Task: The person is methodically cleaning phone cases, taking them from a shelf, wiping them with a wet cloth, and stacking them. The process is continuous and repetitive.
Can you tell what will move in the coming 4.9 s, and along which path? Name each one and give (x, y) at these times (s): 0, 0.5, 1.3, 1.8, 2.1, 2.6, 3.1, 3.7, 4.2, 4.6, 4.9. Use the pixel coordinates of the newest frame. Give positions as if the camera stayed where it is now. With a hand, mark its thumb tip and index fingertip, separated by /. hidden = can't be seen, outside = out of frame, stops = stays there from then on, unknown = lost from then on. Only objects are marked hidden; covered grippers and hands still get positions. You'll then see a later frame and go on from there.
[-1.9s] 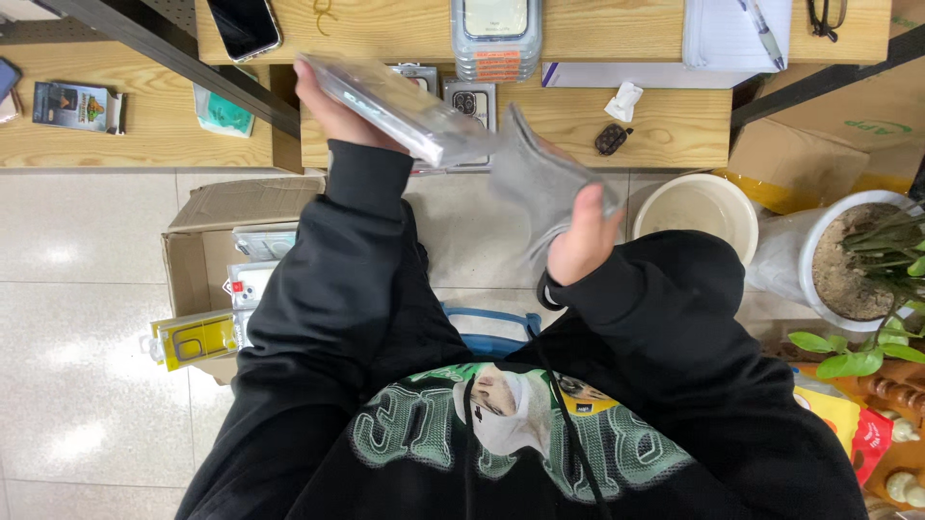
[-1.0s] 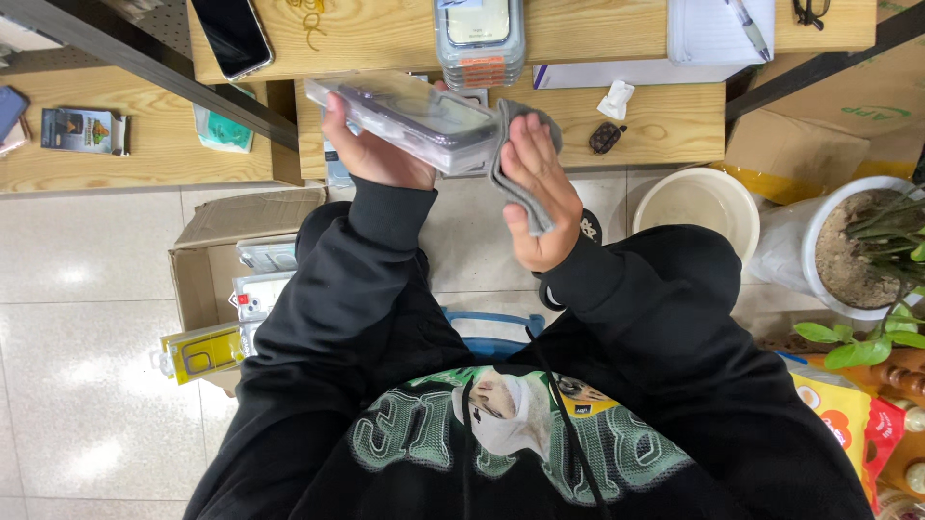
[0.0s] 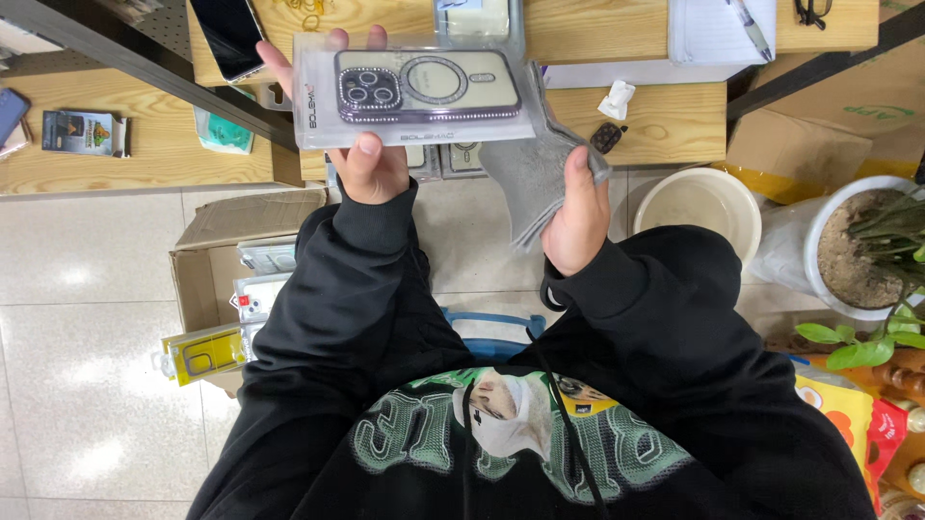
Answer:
packaged phone case with white back: (412, 91) (450, 125) (488, 176) (389, 102) (370, 101) (473, 149) (476, 126) (480, 142) (433, 107) (428, 120) (440, 130)
gray cleaning cloth: (535, 168) (553, 144) (562, 124) (508, 190) (501, 191) (563, 139) (547, 165) (559, 144) (544, 154) (525, 160) (544, 147)
left hand: (369, 143)/(264, 57) (420, 187)/(369, 45) (442, 154)/(488, 133) (299, 86)/(343, 93) (277, 96)/(366, 22) (485, 207)/(475, 93) (515, 189)/(481, 97) (520, 187)/(508, 120) (475, 145)/(435, 78) (476, 148)/(466, 92) (483, 157)/(474, 105)
right hand: (586, 159)/(589, 119) (585, 131)/(581, 118) (576, 140)/(564, 81) (501, 200)/(492, 152) (508, 199)/(491, 153) (598, 149)/(566, 101) (567, 184)/(545, 124) (598, 152)/(562, 93) (566, 163)/(539, 125) (523, 184)/(515, 138) (542, 164)/(531, 125)

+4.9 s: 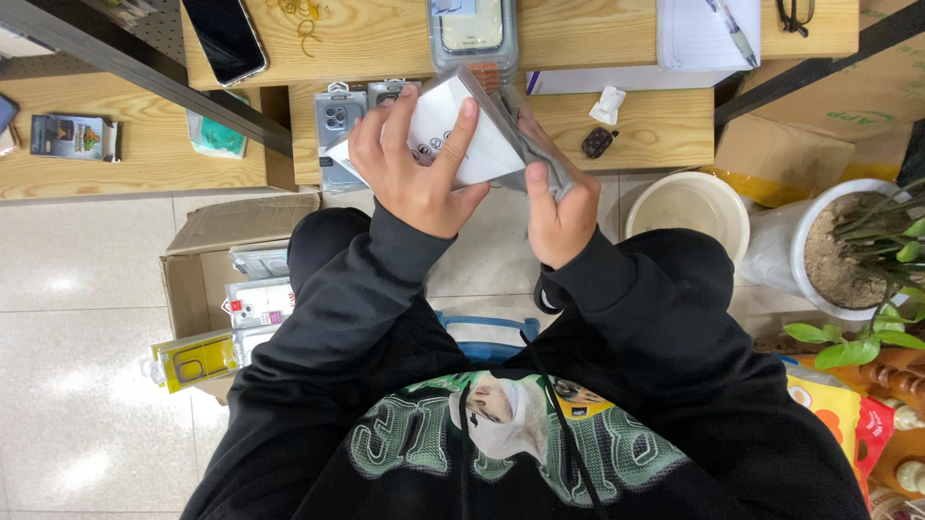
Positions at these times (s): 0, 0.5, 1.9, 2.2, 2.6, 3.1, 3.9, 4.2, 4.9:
packaged phone case with white back: (435, 136) (421, 127) (475, 147) (501, 179) (485, 172) (493, 178) (451, 140) (414, 114) (457, 157)
gray cleaning cloth: (538, 152) (518, 185) (552, 154) (564, 138) (563, 143) (561, 143) (522, 137) (517, 166) (530, 137)
left hand: (478, 162)/(469, 111) (469, 150)/(457, 91) (514, 197)/(491, 116) (524, 250)/(522, 147) (495, 233)/(501, 131) (510, 246)/(513, 143) (500, 190)/(487, 115) (474, 153)/(431, 80) (505, 203)/(503, 134)
right hand: (536, 168)/(525, 130) (515, 204)/(502, 161) (583, 145)/(544, 102) (607, 139)/(554, 91) (613, 144)/(568, 91) (598, 150)/(560, 92) (524, 174)/(507, 125) (528, 179)/(502, 149) (527, 166)/(521, 107)

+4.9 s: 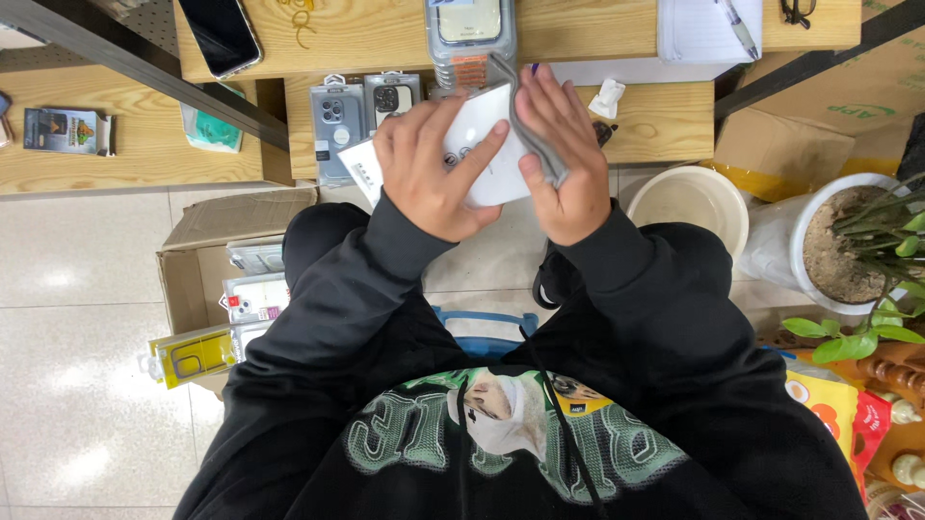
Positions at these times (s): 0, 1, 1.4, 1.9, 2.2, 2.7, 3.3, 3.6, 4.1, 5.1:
packaged phone case with white back: (455, 150) (476, 147) (485, 158) (468, 141) (433, 114) (469, 162) (452, 148) (408, 123) (412, 117) (459, 153)
gray cleaning cloth: (529, 130) (576, 139) (574, 138) (552, 134) (535, 162) (571, 122) (466, 177) (446, 209) (523, 172) (535, 135)
left hand: (504, 197)/(502, 127) (515, 198)/(504, 130) (522, 210)/(516, 141) (508, 180)/(500, 121) (488, 149)/(450, 86) (469, 155)/(477, 95) (391, 100)/(472, 96) (333, 80)/(398, 46) (325, 79)/(378, 35) (402, 132)/(453, 62)
right hand: (526, 159)/(521, 100) (630, 123)/(562, 95) (611, 136)/(553, 92) (583, 139)/(550, 89) (557, 152)/(524, 120) (616, 139)/(582, 89) (444, 266)/(415, 206) (439, 284)/(405, 241) (544, 145)/(520, 135) (573, 137)/(555, 99)

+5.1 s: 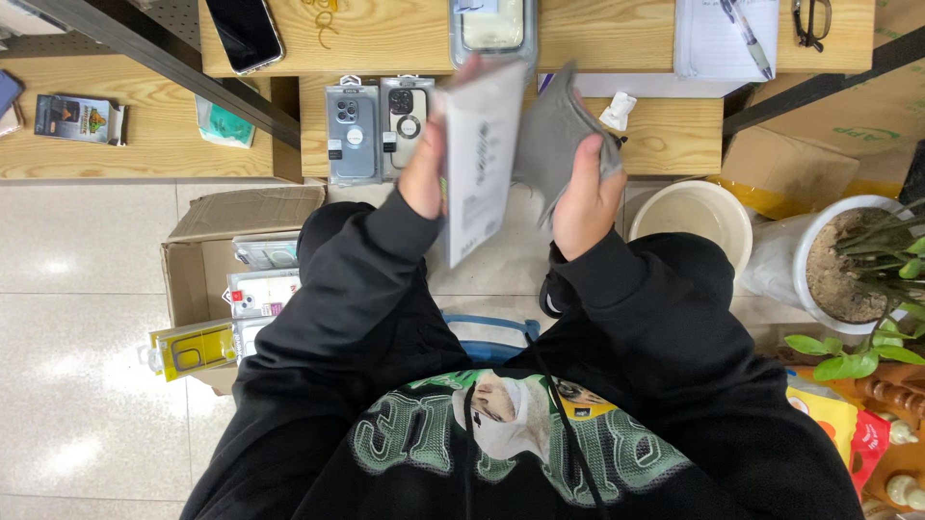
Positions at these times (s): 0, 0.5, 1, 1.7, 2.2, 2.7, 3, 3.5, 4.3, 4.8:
packaged phone case with white back: (480, 156) (506, 208) (501, 203) (441, 134) (472, 160) (480, 166) (429, 129) (395, 114) (500, 183) (419, 130)
gray cleaning cloth: (555, 142) (547, 126) (529, 139) (462, 214) (566, 141) (494, 170) (463, 208) (484, 195) (571, 139) (505, 179)
left hand: (427, 133)/(478, 66) (489, 191)/(520, 108) (480, 176)/(517, 138) (367, 84)/(419, 38) (419, 126)/(450, 57) (413, 110)/(464, 57) (351, 83)/(408, 40) (309, 77)/(417, 44) (441, 134)/(507, 120) (334, 89)/(386, 28)
right hand: (595, 145)/(576, 108) (542, 199)/(537, 122) (503, 233)/(482, 165) (447, 301)/(418, 267) (614, 162)/(604, 146) (457, 249)/(446, 184) (442, 284)/(417, 237) (474, 249)/(452, 217) (592, 149)/(561, 87) (511, 213)/(491, 172)

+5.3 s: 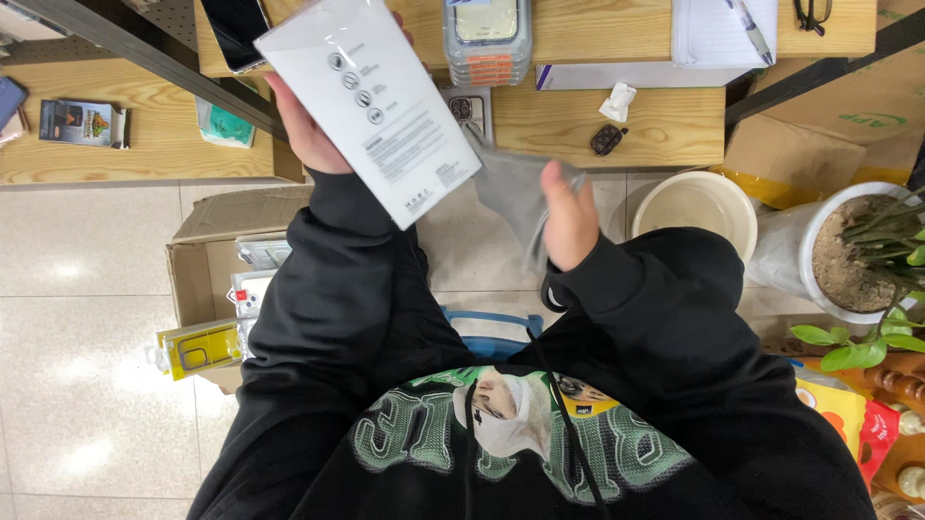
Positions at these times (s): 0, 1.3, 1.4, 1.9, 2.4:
packaged phone case with white back: (370, 104) (396, 118) (402, 119) (505, 208) (485, 175)
gray cleaning cloth: (520, 195) (521, 245) (536, 230) (531, 135) (483, 202)
left hand: (268, 80)/(333, 12) (302, 81)/(403, 19) (306, 80)/(415, 22) (479, 160)/(529, 155) (428, 113)/(494, 97)
right hand: (554, 170)/(543, 149) (544, 263)/(505, 234) (584, 206)/(600, 192) (528, 208)/(522, 126) (465, 288)/(430, 229)

